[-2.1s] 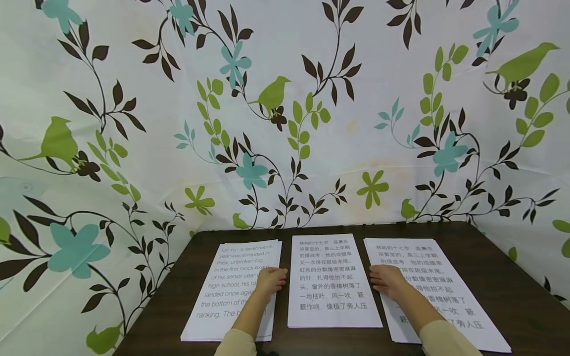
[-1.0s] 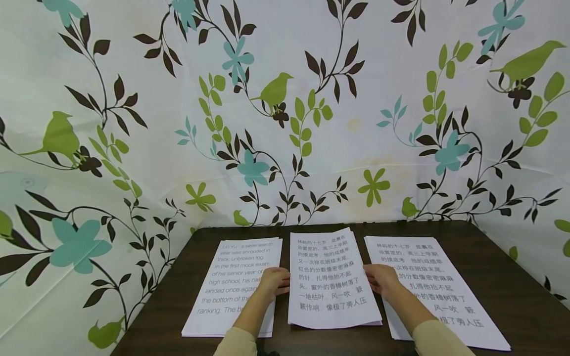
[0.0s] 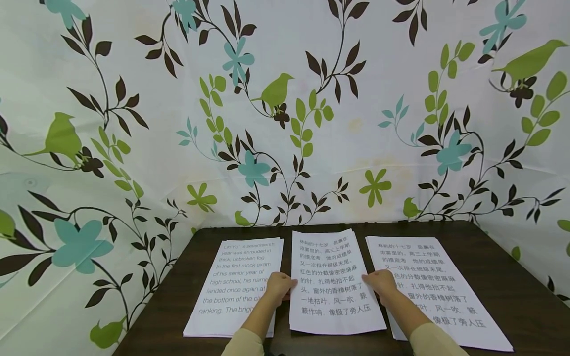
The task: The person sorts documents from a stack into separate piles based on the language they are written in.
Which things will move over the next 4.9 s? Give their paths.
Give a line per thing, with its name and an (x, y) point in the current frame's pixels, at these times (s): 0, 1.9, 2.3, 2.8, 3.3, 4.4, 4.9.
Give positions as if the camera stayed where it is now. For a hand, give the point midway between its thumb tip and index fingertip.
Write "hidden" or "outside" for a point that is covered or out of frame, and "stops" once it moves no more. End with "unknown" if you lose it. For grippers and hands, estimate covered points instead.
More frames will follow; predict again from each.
white sheet with Chinese text: (331, 278) (369, 265) (386, 266) (408, 268) (424, 274) (427, 289) (426, 288)
left hand: (294, 289) (329, 272) (346, 272) (367, 275) (383, 281) (384, 295) (377, 291)
right hand: (367, 286) (412, 277) (435, 278) (459, 279) (477, 287) (479, 297) unknown

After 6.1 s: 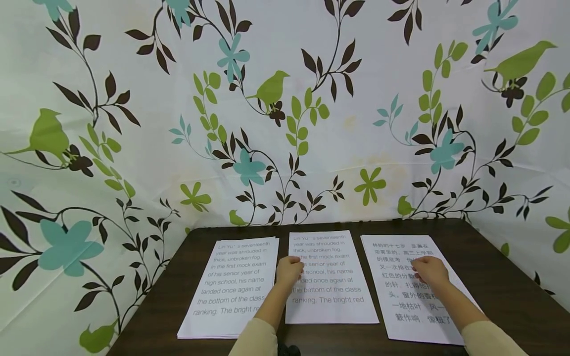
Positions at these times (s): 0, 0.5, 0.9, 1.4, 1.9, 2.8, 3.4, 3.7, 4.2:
white sheet with English text: (327, 274) (327, 274) (327, 274) (327, 274) (328, 274) (327, 273) (323, 270) (318, 270) (302, 268)
left hand: (300, 266) (282, 268) (283, 271) (284, 273) (284, 273) (290, 282) (284, 281) (276, 280) (259, 279)
right hand: (419, 268) (379, 269) (370, 271) (369, 272) (367, 269) (363, 280) (359, 279) (352, 277) (335, 276)

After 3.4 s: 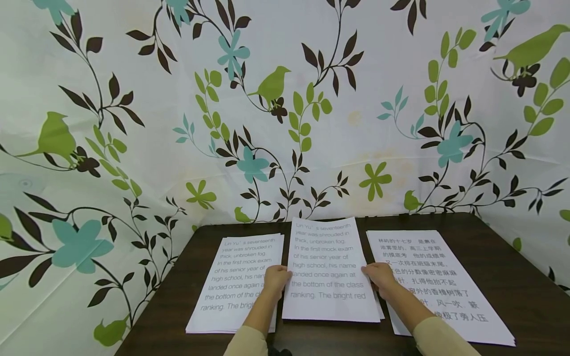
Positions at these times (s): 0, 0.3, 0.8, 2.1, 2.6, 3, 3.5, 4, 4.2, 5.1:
white sheet with English text: (327, 267) (321, 267) (304, 265) (256, 272) (244, 276) (240, 276) (243, 280) stops
left hand: (288, 277) (281, 276) (264, 275) (212, 284) (200, 289) (195, 288) (200, 290) (201, 290) (201, 290) (190, 283)
right hand: (364, 275) (357, 274) (339, 272) (290, 278) (277, 285) (272, 286) (276, 286) stops

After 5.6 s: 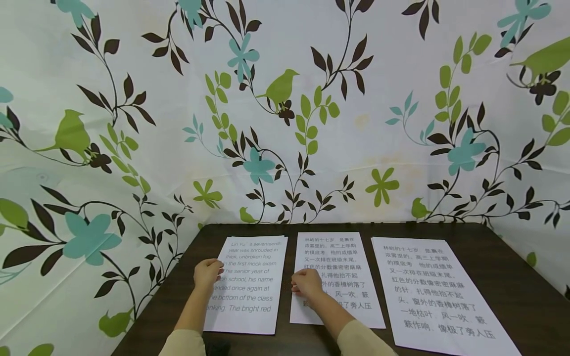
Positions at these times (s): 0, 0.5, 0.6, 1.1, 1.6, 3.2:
left hand: (213, 265) (243, 260) (247, 260) (268, 263) (284, 269) (295, 278)
right hand: (291, 282) (320, 267) (327, 263) (358, 260) (373, 267) unknown

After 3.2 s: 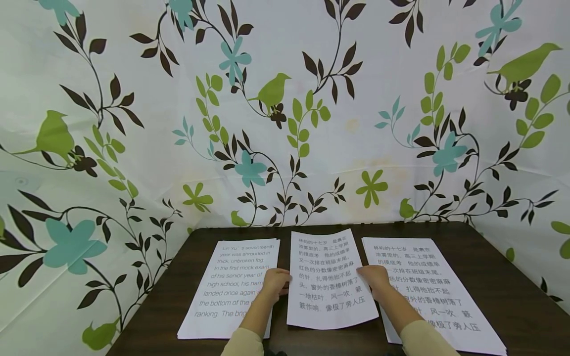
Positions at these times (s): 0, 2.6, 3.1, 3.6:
white sheet with Chinese text: (327, 278) (396, 276) (412, 279) (419, 284)
left hand: (289, 281) (358, 284) (371, 288) (378, 292)

